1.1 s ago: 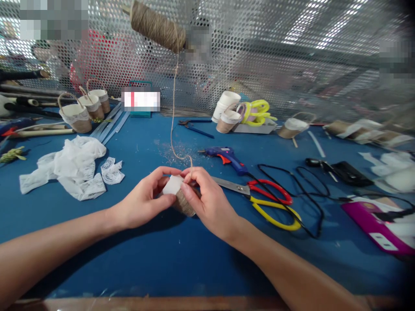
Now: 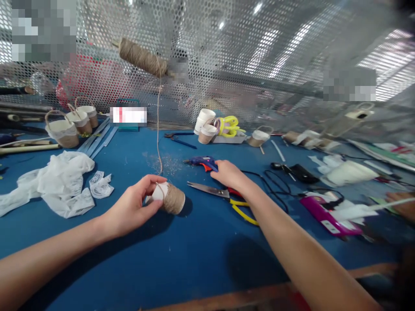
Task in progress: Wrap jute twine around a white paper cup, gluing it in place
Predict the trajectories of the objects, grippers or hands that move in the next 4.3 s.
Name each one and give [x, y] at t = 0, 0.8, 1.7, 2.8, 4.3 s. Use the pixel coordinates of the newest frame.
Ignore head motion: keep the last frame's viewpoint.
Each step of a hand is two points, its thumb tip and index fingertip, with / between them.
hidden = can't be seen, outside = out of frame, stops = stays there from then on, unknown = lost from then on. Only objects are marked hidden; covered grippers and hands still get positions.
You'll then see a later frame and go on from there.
blue hot glue gun: [206, 164] [217, 187] [209, 197] [210, 195] [214, 190]
right hand: [206, 163]/[207, 160] [203, 198]/[205, 203] [201, 210]/[200, 210] [203, 206]/[204, 209] [205, 204]/[205, 207]

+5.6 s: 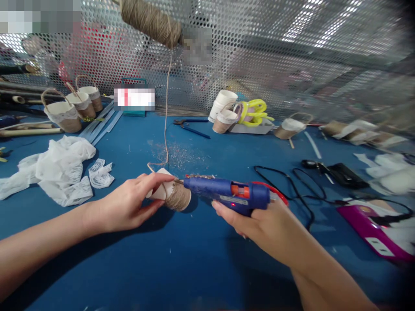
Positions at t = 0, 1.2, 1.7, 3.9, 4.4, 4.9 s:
blue hot glue gun: [232, 194] [230, 189] [230, 190] [230, 202] [231, 200] [229, 206]
right hand: [215, 203]/[225, 218] [214, 205]/[241, 227] [212, 200]/[231, 217] [213, 213]/[223, 222] [213, 211]/[218, 215] [213, 214]/[217, 218]

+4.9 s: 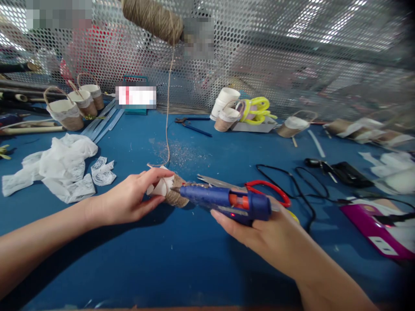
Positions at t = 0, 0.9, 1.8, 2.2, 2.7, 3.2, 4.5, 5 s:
white paper cup wrapped in jute twine: [172, 189] [174, 192] [177, 204] [180, 202] [184, 205] [188, 209] [183, 203] [177, 202]
blue hot glue gun: [231, 203] [221, 152] [225, 159] stops
strand of jute twine: [167, 131] [166, 130] [164, 129] [155, 137] [171, 141] [174, 137] [168, 137] [161, 134]
left hand: [161, 194]/[172, 176] [160, 198]/[175, 173] [163, 206]/[186, 172] [167, 204]/[171, 157] [168, 210]/[177, 166] [169, 215]/[181, 173] [175, 202]/[169, 198] [185, 209]/[181, 206]
right hand: [215, 212]/[219, 215] [220, 153]/[225, 167] [165, 184]/[163, 187] [183, 173]/[191, 179] [187, 178]/[191, 185] [189, 178]/[195, 185] [187, 180]/[190, 187] [182, 184]/[187, 194]

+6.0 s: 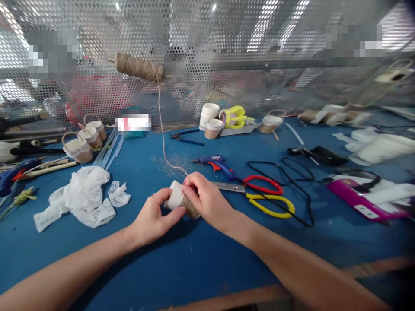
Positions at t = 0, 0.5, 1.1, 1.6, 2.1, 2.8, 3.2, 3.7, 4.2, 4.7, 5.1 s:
white paper cup wrapped in jute twine: [182, 199] [189, 196] [185, 193] [179, 193] [184, 198] [179, 206] [180, 209] [178, 209] [181, 211] [182, 205] [182, 205]
strand of jute twine: [163, 149] [161, 154] [170, 151] [165, 153] [166, 153] [161, 155] [161, 157] [161, 157] [164, 158] [161, 157] [160, 152]
left hand: [184, 207]/[180, 206] [184, 212]/[178, 187] [200, 218]/[193, 191] [189, 205]/[186, 195] [184, 211]/[176, 188] [182, 207]/[177, 212] [185, 219]/[181, 211] [191, 223]/[185, 215] [189, 223]/[183, 217] [187, 219]/[181, 213] [187, 216]/[183, 212]
right hand: [184, 186]/[189, 191] [191, 174]/[194, 184] [197, 173]/[196, 183] [193, 175]/[191, 183] [190, 182]/[193, 188] [181, 195]/[185, 199] [181, 196]/[186, 201] [181, 195]/[186, 201] [183, 196]/[188, 203] [187, 187]/[183, 195] [220, 166]/[221, 166]

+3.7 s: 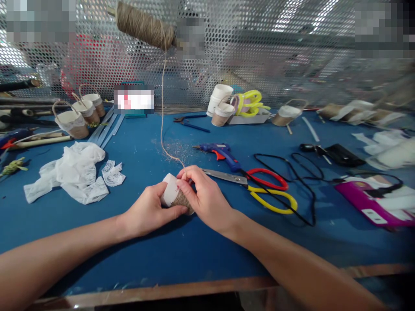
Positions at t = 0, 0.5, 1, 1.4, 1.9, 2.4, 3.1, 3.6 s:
white paper cup wrapped in jute twine: [176, 194] [178, 196] [180, 190] [180, 190] [180, 186] [178, 183] [177, 181] [180, 185]
blue hot glue gun: [221, 153] [221, 153] [221, 153] [220, 152] [234, 147] [240, 146] [234, 166] [226, 174]
left hand: [188, 209]/[182, 201] [185, 209]/[180, 202] [184, 204]/[178, 198] [184, 201]/[180, 197] [181, 197]/[179, 195] [181, 193]/[180, 190] [179, 190]/[177, 189] [182, 195]/[182, 192]
right hand: [180, 180]/[184, 186] [182, 180]/[187, 188] [187, 172]/[182, 180] [226, 154]/[226, 154] [231, 156]/[225, 153] [225, 164]/[225, 165] [223, 180]/[225, 186] [215, 189]/[214, 190]

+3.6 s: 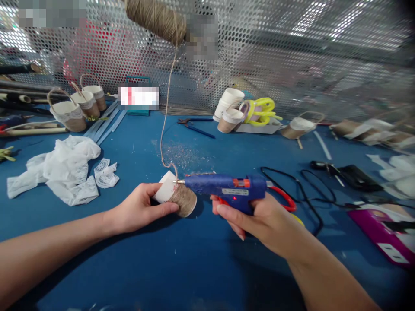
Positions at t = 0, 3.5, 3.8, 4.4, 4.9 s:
blue hot glue gun: [230, 189] [237, 207] [238, 205] [239, 205] [236, 209]
left hand: [177, 208]/[179, 203] [175, 205]/[178, 184] stops

